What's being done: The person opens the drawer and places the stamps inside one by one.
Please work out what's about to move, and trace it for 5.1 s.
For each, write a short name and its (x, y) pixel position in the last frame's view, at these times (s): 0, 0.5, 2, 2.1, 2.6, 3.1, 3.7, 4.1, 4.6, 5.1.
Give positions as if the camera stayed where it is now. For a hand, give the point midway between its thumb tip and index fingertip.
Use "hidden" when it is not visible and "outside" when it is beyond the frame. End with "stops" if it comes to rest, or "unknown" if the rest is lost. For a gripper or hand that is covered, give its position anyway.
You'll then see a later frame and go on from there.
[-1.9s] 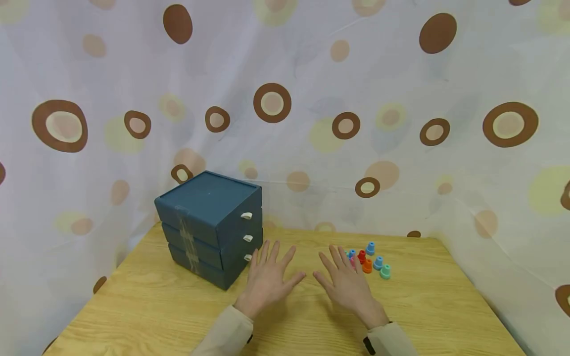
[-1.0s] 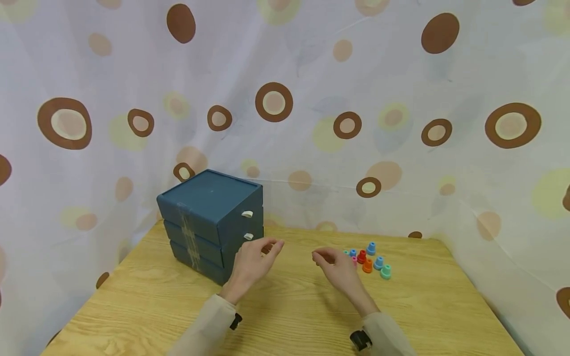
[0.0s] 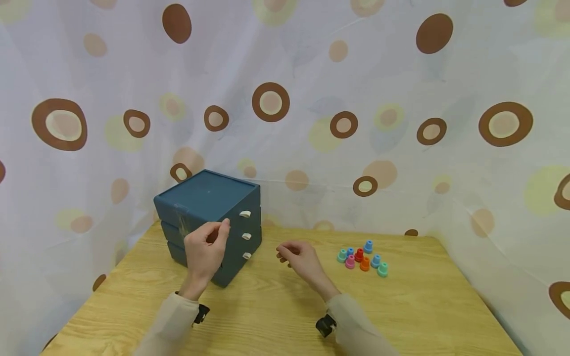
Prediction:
dark blue drawer with white handle: (239, 215) (239, 215) (239, 215) (239, 215) (238, 216) (244, 217) (251, 218) (253, 221) (257, 224) (259, 226)
left hand: (238, 226) (225, 215) stops
right hand: (284, 245) (273, 239) (258, 213) (258, 213) (255, 213) (265, 218) (280, 224) (285, 228) (291, 231) (295, 233)

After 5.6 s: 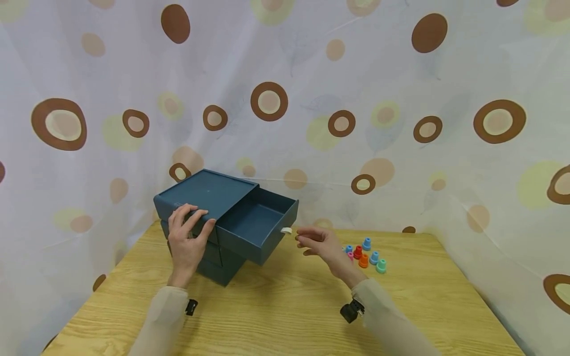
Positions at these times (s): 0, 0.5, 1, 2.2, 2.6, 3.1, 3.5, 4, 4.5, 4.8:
mint green stamp: (381, 266) (381, 266) (381, 266) (381, 266) (381, 266) (382, 268) (381, 267) (382, 266) (383, 257) (376, 250)
right hand: (304, 233) (331, 238) (355, 245) (386, 249) (385, 253) (382, 257) (381, 259) (382, 257) (383, 248) (378, 242)

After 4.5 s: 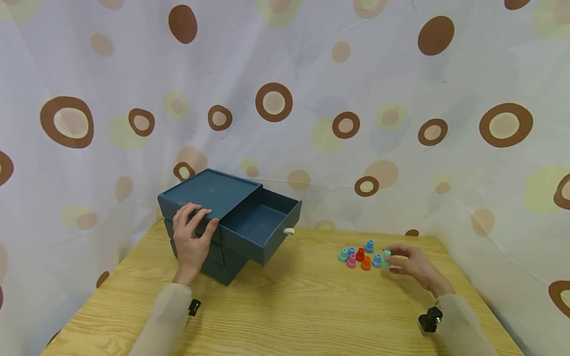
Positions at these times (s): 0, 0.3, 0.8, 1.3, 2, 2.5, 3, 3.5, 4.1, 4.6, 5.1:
mint green stamp: (387, 259) (379, 252) (368, 246) (357, 242) (335, 228) (320, 219) (311, 205) (299, 193) (281, 191) (270, 197) (269, 201)
right hand: (386, 250) (381, 244) (371, 240) (361, 236) (339, 222) (324, 213) (315, 201) (305, 189) (287, 188) (277, 191) (275, 196)

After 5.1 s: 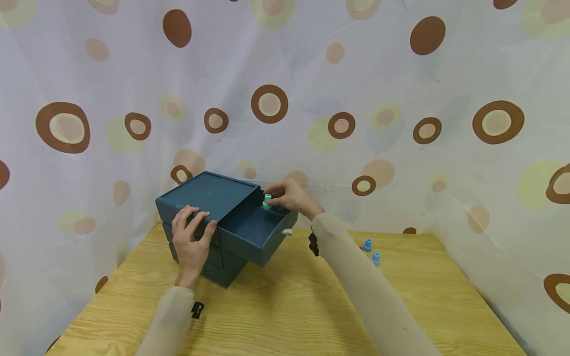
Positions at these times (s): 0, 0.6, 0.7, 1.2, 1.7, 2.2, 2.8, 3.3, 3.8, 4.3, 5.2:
mint green stamp: (266, 202) (266, 205) (266, 205) (264, 207) (266, 214) stops
right hand: (272, 197) (272, 200) (272, 200) (271, 202) (271, 203) (277, 196) (297, 193) (310, 200) (316, 208) (324, 215) (353, 233)

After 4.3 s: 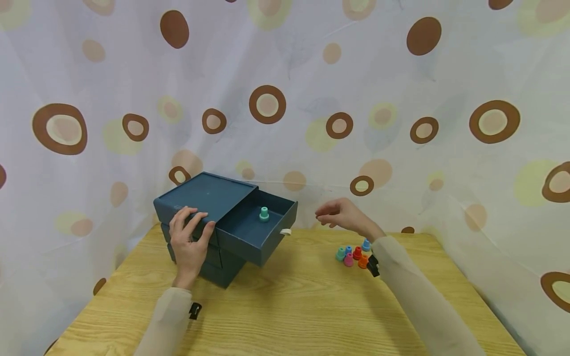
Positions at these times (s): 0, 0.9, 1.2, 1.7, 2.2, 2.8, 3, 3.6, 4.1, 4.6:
light blue stamp: (373, 259) (373, 259) (373, 259) (373, 259) (373, 259) (373, 258) (374, 255) (366, 243) (354, 241) (339, 236)
right hand: (322, 215) (351, 233) (360, 237) (376, 244) (375, 251) (374, 252) (374, 248) (367, 237) (356, 235) (342, 230)

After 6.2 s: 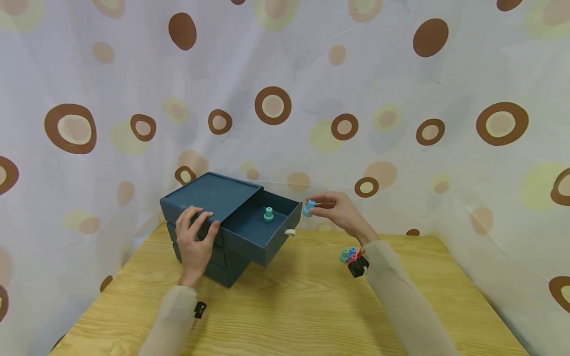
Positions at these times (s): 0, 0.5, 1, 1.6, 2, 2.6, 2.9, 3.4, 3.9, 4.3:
light blue stamp: (308, 209) (297, 201) (285, 200) (271, 203) (265, 205) (258, 212) (257, 216) (257, 219) stops
right hand: (313, 205) (301, 198) (291, 196) (277, 199) (270, 202) (264, 209) (264, 212) (264, 214) (266, 209) (271, 208)

